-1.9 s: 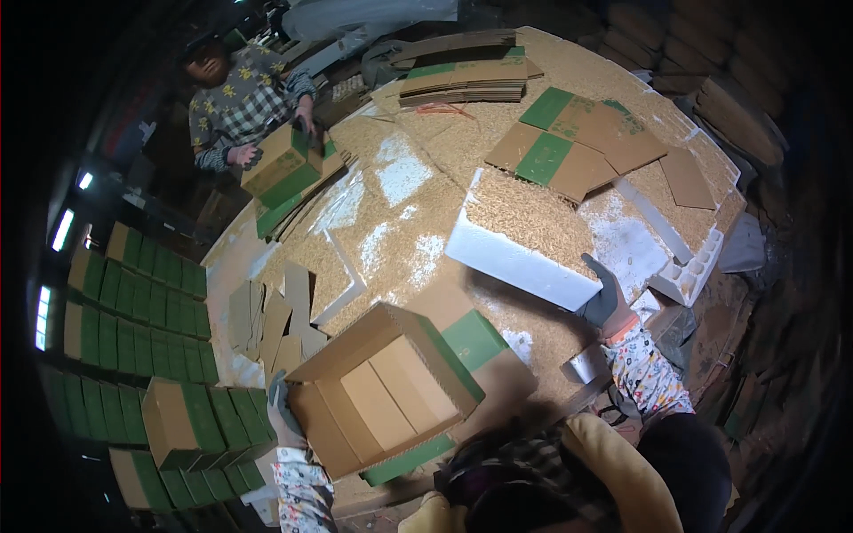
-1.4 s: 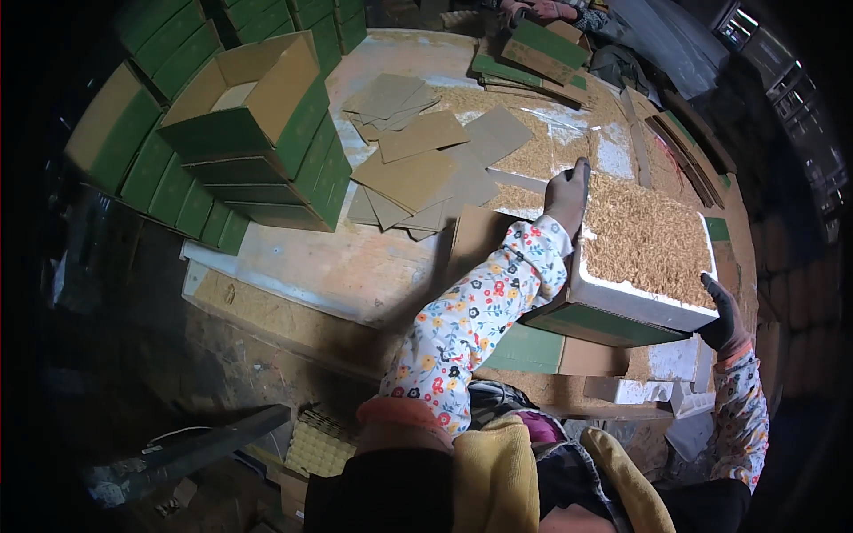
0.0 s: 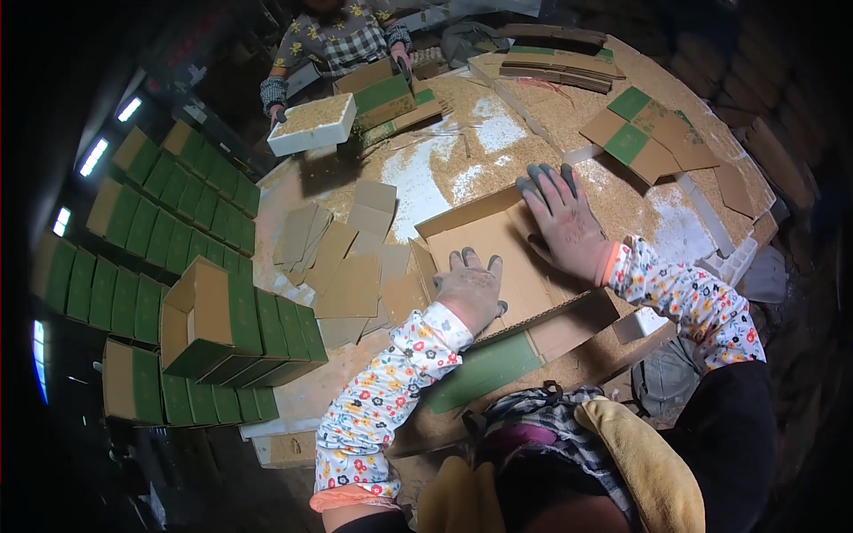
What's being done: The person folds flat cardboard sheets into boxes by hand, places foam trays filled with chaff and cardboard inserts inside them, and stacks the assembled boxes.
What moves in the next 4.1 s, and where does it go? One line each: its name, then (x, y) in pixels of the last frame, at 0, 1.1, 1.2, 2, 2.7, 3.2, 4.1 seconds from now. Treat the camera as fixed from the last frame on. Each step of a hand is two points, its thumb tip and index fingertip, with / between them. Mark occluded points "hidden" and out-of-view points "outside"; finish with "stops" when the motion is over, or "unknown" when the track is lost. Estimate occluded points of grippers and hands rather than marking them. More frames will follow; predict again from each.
green and brown cardboard box: (513, 266) (338, 213) (213, 251) (184, 306) stops
green and brown cardboard box: (513, 357) (513, 357) (513, 357) (484, 308) (534, 252) (530, 254) (541, 255)
cardboard insert: (500, 264) (321, 182) (225, 200) hidden hidden hidden hidden
left hand: (504, 307)/(492, 256) (219, 336)/(206, 332) (172, 380)/(168, 387) (403, 301)/(385, 302) (380, 274)/(359, 253) (360, 254)/(342, 234) (346, 286)/(343, 265)
right hand: (541, 239)/(537, 187) (447, 168)/(414, 184) (286, 190)/(264, 215) (578, 244)/(585, 235) (763, 455)/(770, 434) (729, 488)/(736, 516) (615, 168)/(621, 153)

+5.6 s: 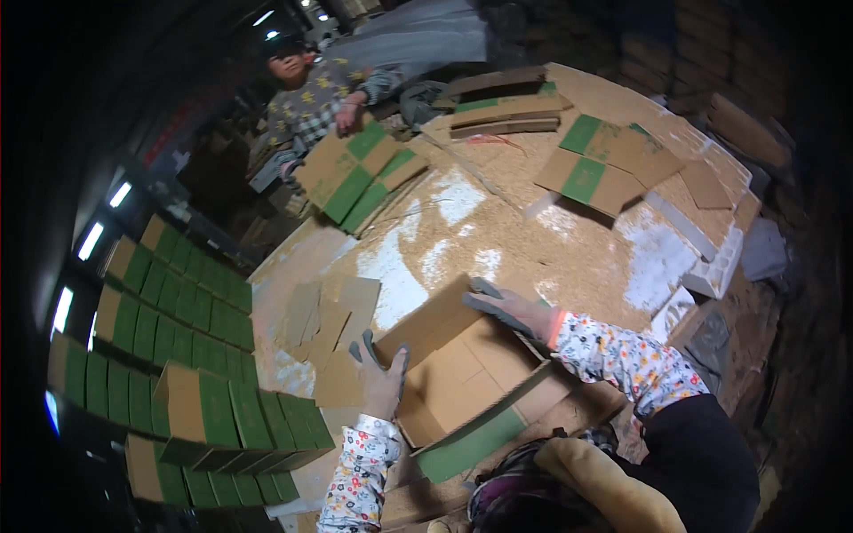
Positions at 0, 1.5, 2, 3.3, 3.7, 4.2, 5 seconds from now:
green and brown cardboard box: (460, 362) (473, 335) (513, 322) (483, 336) (453, 352) (149, 401) (153, 427)
green and brown cardboard box: (486, 433) (486, 433) (486, 433) (486, 433) (486, 433) (486, 433) (468, 379)
white foam tray of chaff: hidden (517, 263) (518, 314) hidden hidden hidden hidden
cardboard insert: (340, 377) (340, 377) (347, 383) (483, 343) hidden hidden hidden
left hand: (390, 364)/(362, 346) (402, 304)/(401, 299) (375, 385)/(345, 383) (411, 354)/(398, 342) (400, 378)/(399, 374) (176, 483)/(176, 483) (401, 411)/(377, 424)
right hand: (476, 313)/(474, 286) (611, 267)/(587, 237) (553, 300)/(556, 300) (536, 271)/(516, 249) (505, 313)/(496, 306) (173, 368)/(180, 356) (530, 305)/(536, 295)

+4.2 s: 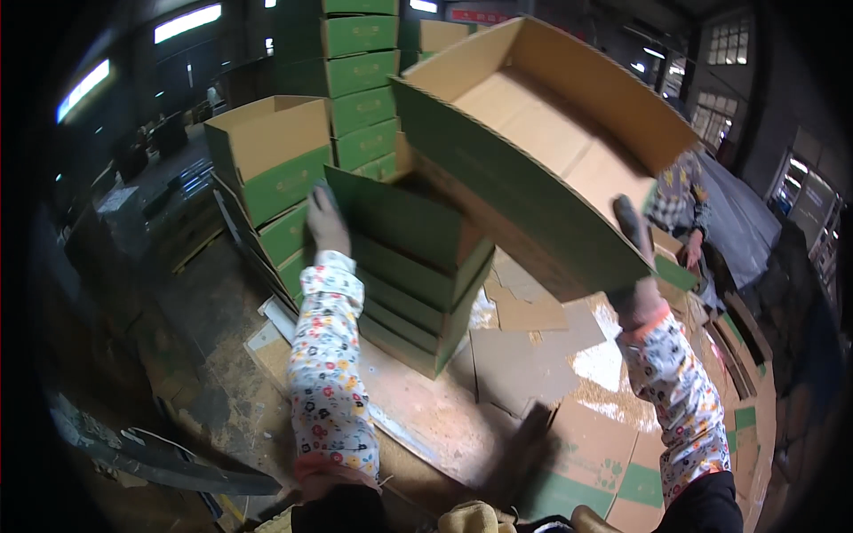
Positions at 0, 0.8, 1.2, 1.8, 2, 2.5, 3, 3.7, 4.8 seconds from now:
green and brown cardboard box: (540, 160) (441, 153) stops
green and brown cardboard box: (600, 466) (610, 475) (748, 461) (724, 473) (705, 469) (665, 484) (665, 481) (686, 483) (623, 468)
left hand: (329, 187)/(320, 184) (564, 439)/(524, 417) (659, 383)/(637, 362) (661, 389)/(645, 371) (682, 391)/(667, 386) (643, 474)/(626, 444) (665, 477)/(674, 416) (587, 505)/(617, 471) (623, 419)/(632, 397)
right hand: (628, 218)/(608, 208) (657, 478)/(658, 476) (750, 449)/(745, 447) (742, 471)/(744, 465) (748, 460)/(745, 450) (721, 450)/(718, 440) (707, 460)/(706, 446) (751, 459)/(726, 447) (697, 445)/(692, 452)

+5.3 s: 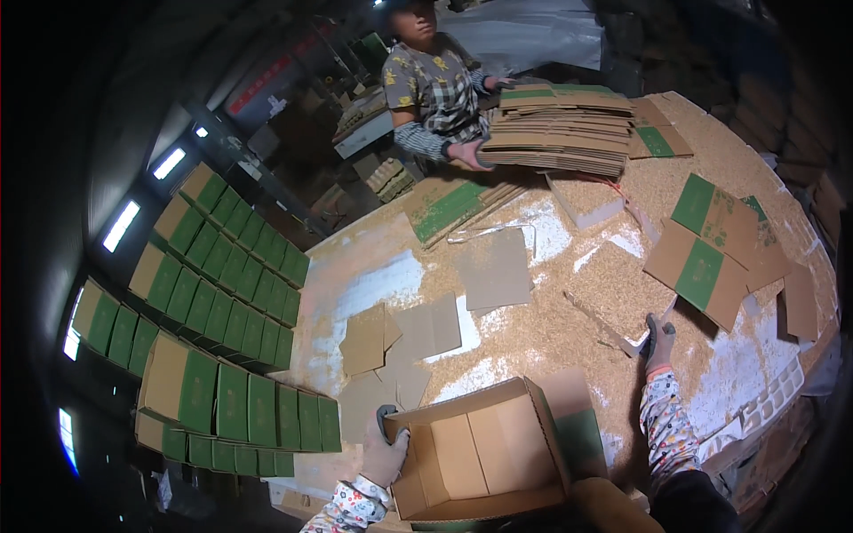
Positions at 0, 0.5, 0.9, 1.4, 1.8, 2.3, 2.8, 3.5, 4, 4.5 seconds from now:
green and brown cardboard box: (477, 453) (487, 423) (496, 450) (538, 416) (466, 446) (501, 412) (520, 405) (149, 334) hidden hidden
green and brown cardboard box: (573, 426) (573, 426) (573, 426) (573, 426) (573, 426) (573, 426) (573, 426) (573, 426) (573, 426) (493, 444)
white foam tray of chaff: (616, 293) (578, 306) (517, 393) (544, 411) (460, 445) hidden hidden hidden hidden hidden
cardboard insert: (367, 404) (367, 404) (367, 404) (373, 406) (367, 389) (486, 425) (518, 412) hidden hidden hidden
left hand: (405, 432)/(392, 409) (397, 396)/(399, 386) (428, 348)/(446, 339) (393, 438)/(385, 413) (384, 407)/(378, 400) (494, 461)/(497, 410) (462, 427)/(453, 419) (146, 421)/(148, 423) (179, 420)/(178, 417) (378, 426)/(375, 409)
right hand: (647, 314)/(650, 313) (631, 359)/(628, 319) (611, 365)/(599, 355) (596, 396)/(604, 365) (472, 422)/(488, 375) (535, 411)/(532, 368) (575, 394)/(579, 365) (171, 330)/(184, 327) (327, 455)/(317, 418) (594, 396)/(598, 387)

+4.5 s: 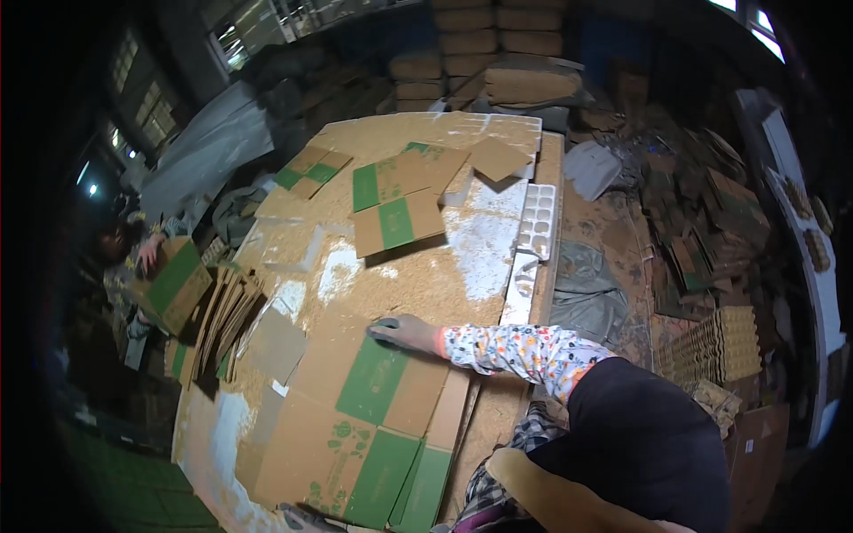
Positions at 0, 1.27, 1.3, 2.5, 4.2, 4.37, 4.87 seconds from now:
green and brown cardboard box: (353, 420) (344, 406) (348, 412) (361, 455) (391, 435) (373, 379) (357, 405)
white foam tray of chaff: hidden hidden hidden hidden (335, 386) (372, 378) (359, 407)
cardboard insert: (314, 517) (314, 517) (314, 517) (314, 517) (314, 517) (314, 517) (323, 501)
flat green and brown box sheet: (396, 204) (396, 204) (396, 204) (396, 200) (336, 217) stops
left hand: (309, 505)/(297, 499) (342, 467)/(317, 438) (338, 467)/(308, 443) (297, 481)/(281, 472) (272, 409)/(284, 393) (292, 452)/(293, 448) (333, 481)/(326, 491)
right hand: (375, 334)/(382, 333) (349, 381)/(333, 337) (338, 370)/(330, 336) (411, 236)/(427, 232) (399, 324)/(372, 313) (402, 343)/(395, 340) (372, 356)/(361, 338)

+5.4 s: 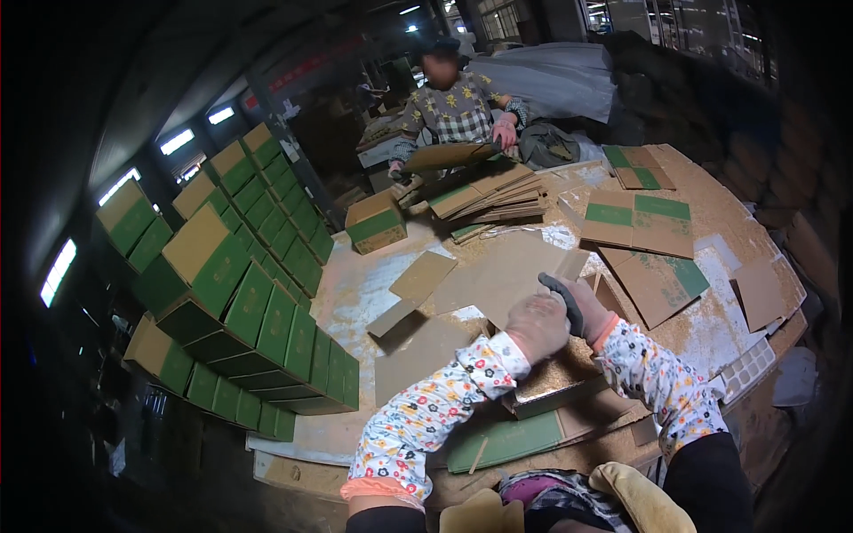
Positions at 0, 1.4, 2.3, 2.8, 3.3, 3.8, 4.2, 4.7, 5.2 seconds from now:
green and brown cardboard box: (560, 380) (482, 295) hidden hidden hidden hidden hidden hidden hidden
stack of green cardboard boxes: (253, 322) (253, 322) (217, 335) (289, 319) (279, 304) (275, 273) stops
flat green and brown box sheet: (526, 433) (526, 433) (526, 433) (526, 433) (526, 433) (530, 407) (596, 392) (645, 367) (645, 367)
flat green and brown box sheet: (656, 282) (656, 282) (656, 282) (656, 282) (656, 282) (656, 282) (656, 282) (681, 273) (687, 233)
left hand: (562, 324)/(553, 306) (350, 347)/(349, 339) (208, 341)/(187, 352) (342, 366)/(310, 380) (340, 351)/(317, 362) (430, 400)/(449, 397) (531, 383)/(545, 389) (626, 335)/(608, 313) (661, 267)/(658, 237)
right hand: (558, 282)/(548, 272) (556, 329)/(548, 304) (161, 285)/(160, 268) unknown

